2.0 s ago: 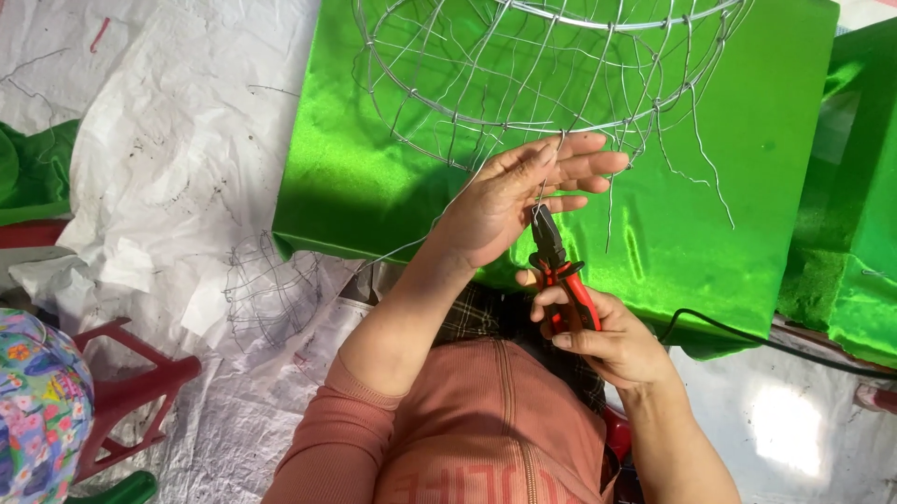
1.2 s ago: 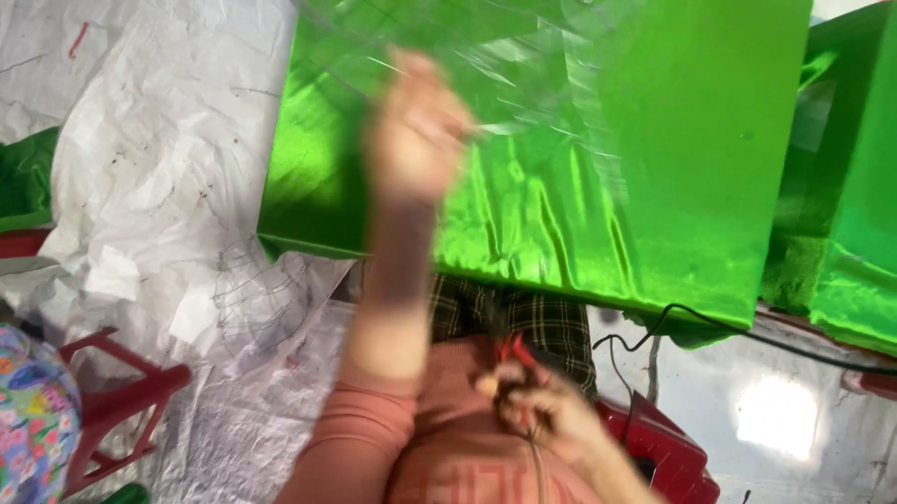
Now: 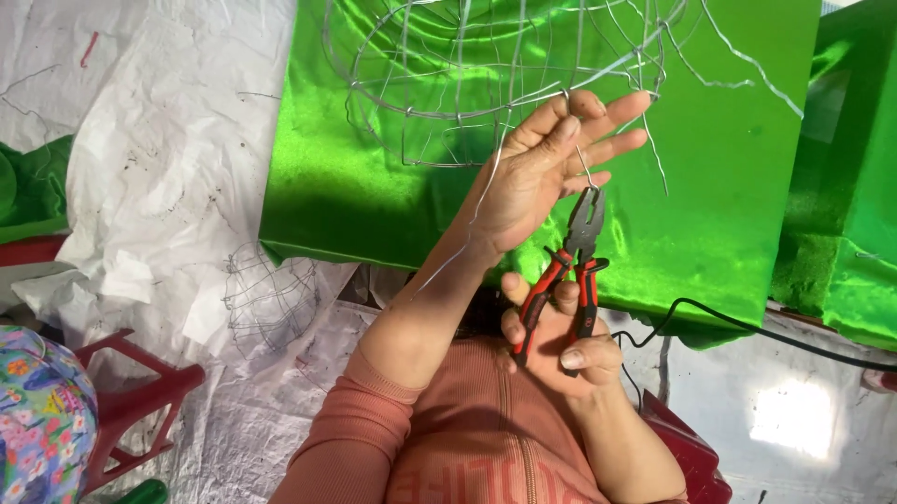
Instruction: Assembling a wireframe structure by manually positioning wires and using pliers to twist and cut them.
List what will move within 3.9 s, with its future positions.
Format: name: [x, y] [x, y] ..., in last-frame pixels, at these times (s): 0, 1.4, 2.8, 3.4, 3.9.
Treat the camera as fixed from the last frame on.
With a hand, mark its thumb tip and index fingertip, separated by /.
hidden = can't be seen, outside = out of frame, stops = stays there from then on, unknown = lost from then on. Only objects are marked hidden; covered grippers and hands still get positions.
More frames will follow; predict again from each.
silver wire cage frame: [498, 56] [490, 62] [496, 62] [509, 66] [508, 71]
red and black pliers: [572, 273] [564, 269] [567, 266] [586, 265] [599, 266]
left hand: [575, 123]/[596, 129] [568, 121]/[590, 124] [567, 137]/[582, 136] [587, 150]/[613, 154] [584, 135]/[615, 166]
right hand: [562, 368]/[569, 292] [557, 375]/[579, 305] [562, 367]/[589, 321] [553, 339]/[564, 294] [548, 307]/[559, 275]

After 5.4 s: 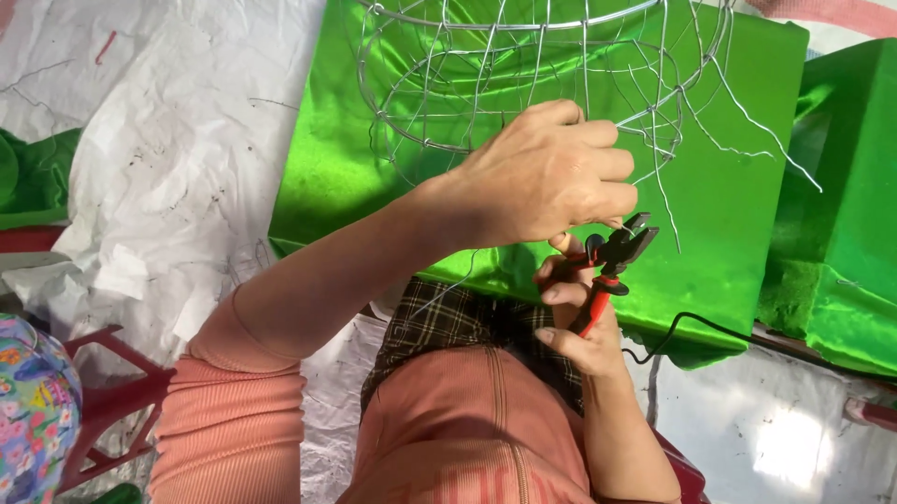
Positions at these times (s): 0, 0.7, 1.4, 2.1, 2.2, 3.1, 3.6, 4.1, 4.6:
silver wire cage frame: [540, 63] [532, 56] [530, 67] [532, 60] [535, 60] [525, 67] [524, 67] [517, 79] [539, 119]
red and black pliers: [603, 272] [592, 276] [597, 271] [614, 254] [621, 251] [610, 269] [645, 248] [624, 291] [579, 341]
left hand: [627, 202]/[594, 208] [622, 215]/[572, 214] [592, 237]/[578, 216] [620, 193]/[580, 207] [627, 191]/[589, 203] [609, 192]/[597, 204] [625, 186]/[616, 191] [595, 213]/[607, 215] [565, 278]/[571, 276]
right hand: [538, 335]/[547, 304] [535, 323]/[531, 312] [537, 329]/[539, 305] [595, 249]/[606, 230] [602, 243]/[611, 227] [558, 320]/[555, 301] [611, 258]/[614, 237] [574, 333]/[587, 287] [545, 377]/[542, 344]

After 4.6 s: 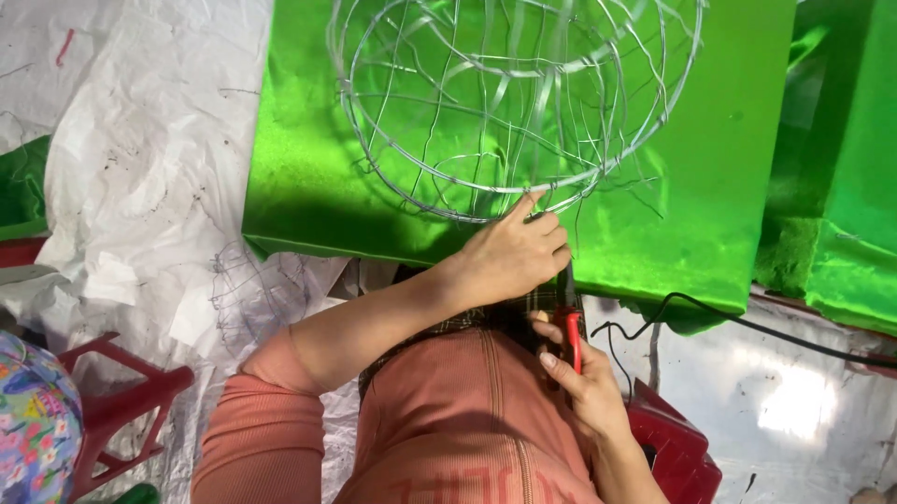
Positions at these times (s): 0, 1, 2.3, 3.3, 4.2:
silver wire cage frame: [516, 87] [517, 95] [529, 70] [533, 58] [538, 56]
red and black pliers: [569, 319] [571, 336] [692, 205] stops
left hand: [554, 255]/[560, 252] [547, 275]/[572, 269] [482, 252]/[487, 217] [523, 248]/[519, 202] [551, 189]/[575, 178]
right hand: [539, 357]/[535, 323] [555, 368]/[546, 337] [655, 221]/[682, 200] [544, 229]/[553, 218] [556, 225]/[558, 213]

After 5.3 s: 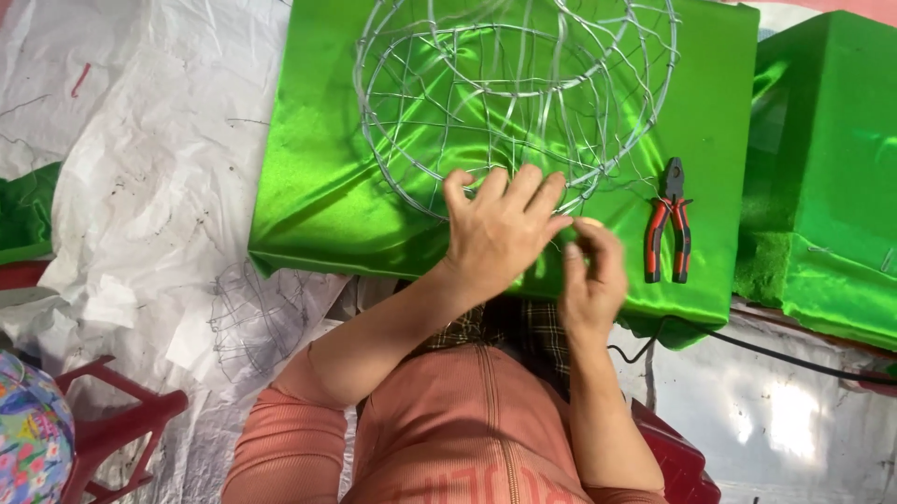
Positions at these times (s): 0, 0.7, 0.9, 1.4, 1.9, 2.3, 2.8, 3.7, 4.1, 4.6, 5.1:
silver wire cage frame: [516, 87] [496, 80] [491, 78] [493, 80] [488, 69] [486, 60] [493, 44] outside outside outside outside
left hand: [565, 208]/[555, 177] [547, 177]/[523, 144] [545, 168]/[514, 128] [553, 159]/[516, 124] [554, 137]/[514, 100] [559, 124]/[520, 81] [558, 110]/[521, 65] [387, 188]/[395, 176] [452, 174]/[441, 141] [443, 54]/[463, 16] outside
right hand: [573, 244]/[580, 225] [562, 243]/[519, 227] [548, 235]/[512, 220] [518, 251]/[509, 238] [550, 248]/[529, 248] [542, 244]/[521, 201] [532, 213]/[523, 215] [565, 145]/[548, 155] [594, 112]/[571, 117] [586, 105]/[566, 118] [606, 62]/[596, 75]

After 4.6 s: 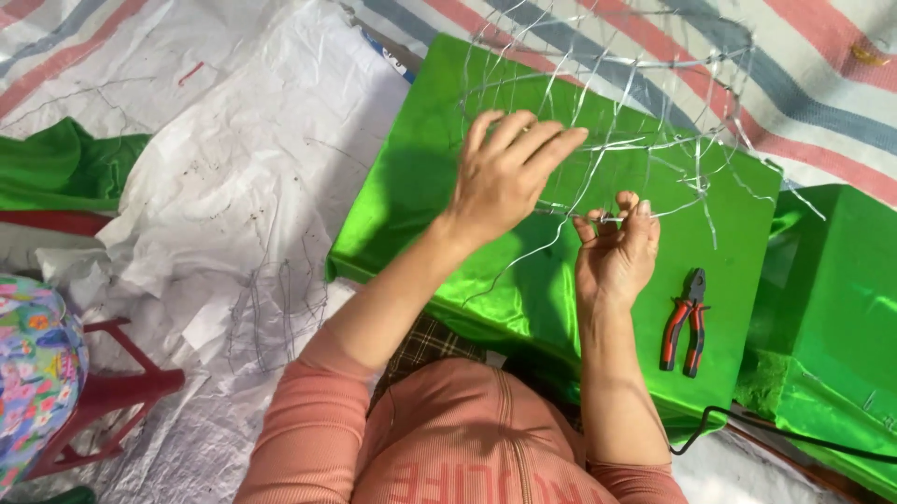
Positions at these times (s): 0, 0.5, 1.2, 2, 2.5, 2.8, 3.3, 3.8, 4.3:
silver wire cage frame: [603, 91] [618, 82] [622, 74] [622, 64] [642, 65] [654, 51] [655, 75] [661, 96] [675, 105]
left hand: [556, 150]/[579, 129] [577, 97]/[610, 70] [542, 218]/[553, 204] [584, 179]/[597, 159] [598, 242]/[620, 221] [564, 183]/[574, 143] [542, 185]/[556, 164] [570, 215]/[575, 206] [557, 235]/[558, 191]
right hand: [648, 210]/[629, 215] [671, 184]/[660, 191] [700, 180]/[684, 170] [707, 212]/[677, 183] [657, 212]/[654, 193] [638, 183]/[635, 161] [656, 200]/[649, 184] [633, 240]/[645, 227] [606, 219]/[614, 221]

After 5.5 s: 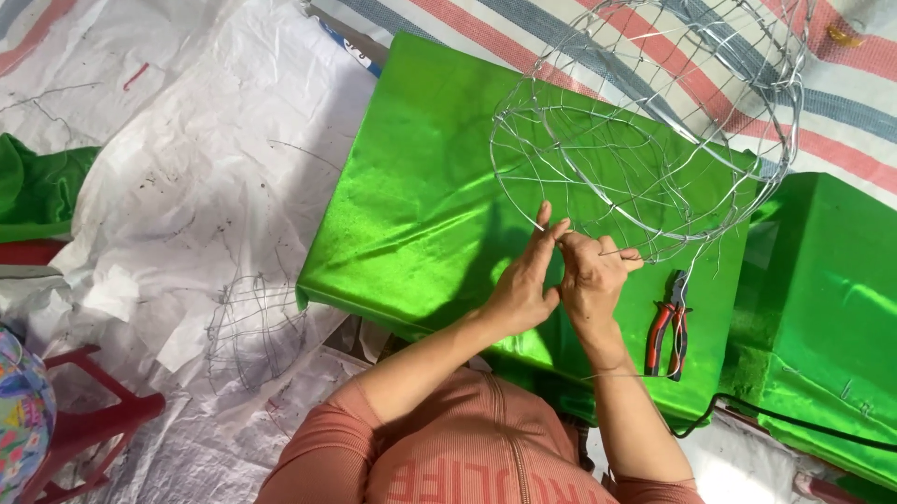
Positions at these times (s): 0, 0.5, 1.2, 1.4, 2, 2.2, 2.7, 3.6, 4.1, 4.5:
silver wire cage frame: [652, 126] [638, 130] [617, 132] [602, 144] [601, 162] [601, 161] [612, 146] [595, 135] [599, 121] [596, 117]
left hand: [554, 293]/[566, 219] [548, 297]/[542, 224] [521, 261]/[504, 206] [476, 232]/[451, 194] [512, 226]/[469, 175] [514, 278]/[504, 260] [561, 278]/[574, 273] [506, 249]/[512, 233] [519, 232]/[523, 239] [526, 233]/[528, 241]
right hand: [563, 240]/[561, 242] [553, 246]/[555, 251] [523, 257]/[522, 244] [527, 293]/[520, 269] [515, 317]/[514, 296] [518, 316]/[515, 304] [531, 312]/[528, 304] [539, 245]/[523, 234] [554, 232]/[538, 222] [558, 214]/[550, 204]

